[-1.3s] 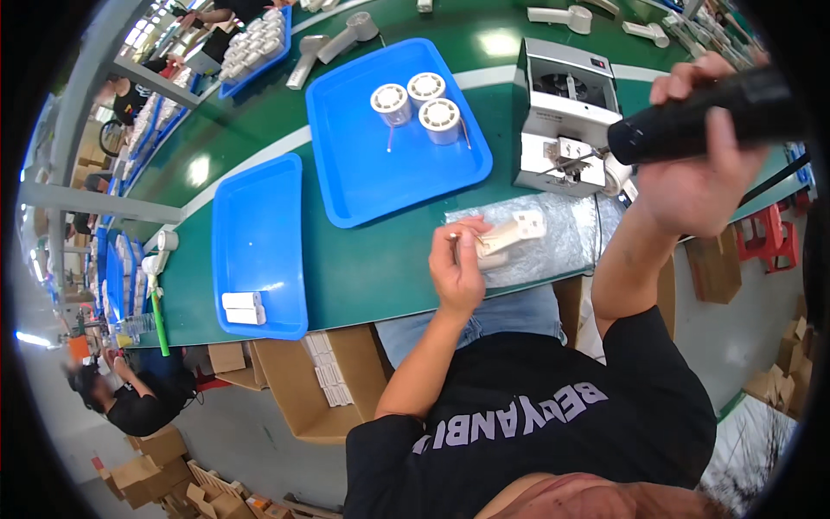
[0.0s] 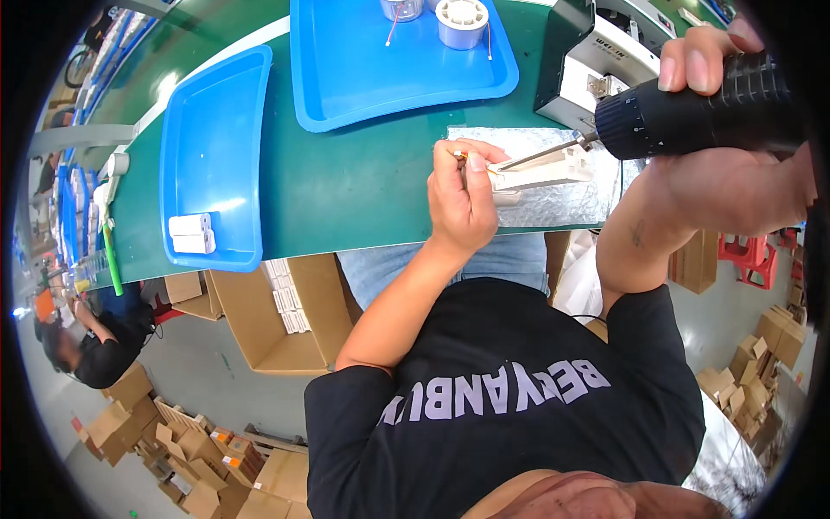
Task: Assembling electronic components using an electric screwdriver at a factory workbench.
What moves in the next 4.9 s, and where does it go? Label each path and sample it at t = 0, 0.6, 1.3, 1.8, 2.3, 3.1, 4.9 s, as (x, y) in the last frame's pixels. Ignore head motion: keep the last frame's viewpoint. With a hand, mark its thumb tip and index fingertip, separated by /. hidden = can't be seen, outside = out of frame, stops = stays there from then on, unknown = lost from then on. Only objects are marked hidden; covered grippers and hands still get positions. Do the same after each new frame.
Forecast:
black electric screwdriver: (694, 114) (718, 94) (739, 77) (753, 117) (741, 158) (700, 150) hidden
white plastic handle housing: (532, 175) (540, 174) (511, 161) (518, 166) (528, 169) (542, 178) (522, 169)

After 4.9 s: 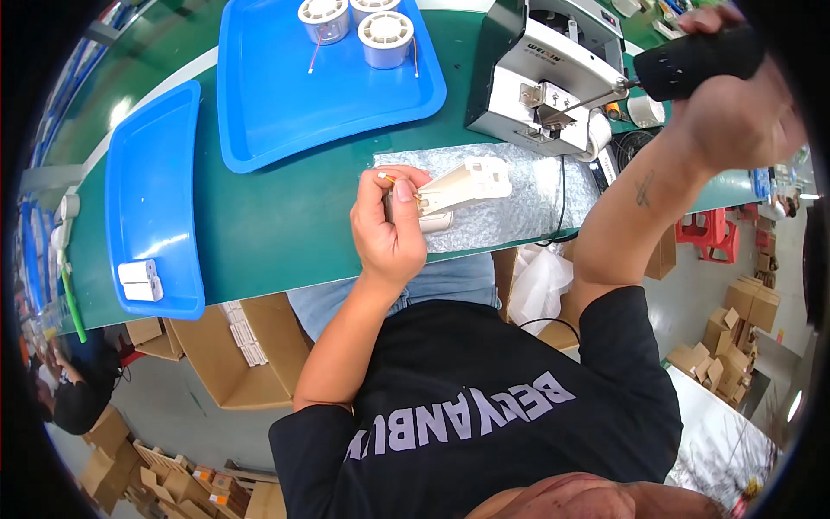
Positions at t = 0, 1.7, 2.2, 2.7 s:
white plastic handle housing: (454, 189) (487, 206) (477, 202) (472, 201)
left hand: (403, 180)/(410, 186) (425, 191)/(429, 192) (425, 193)/(430, 194) (418, 189)/(422, 194)

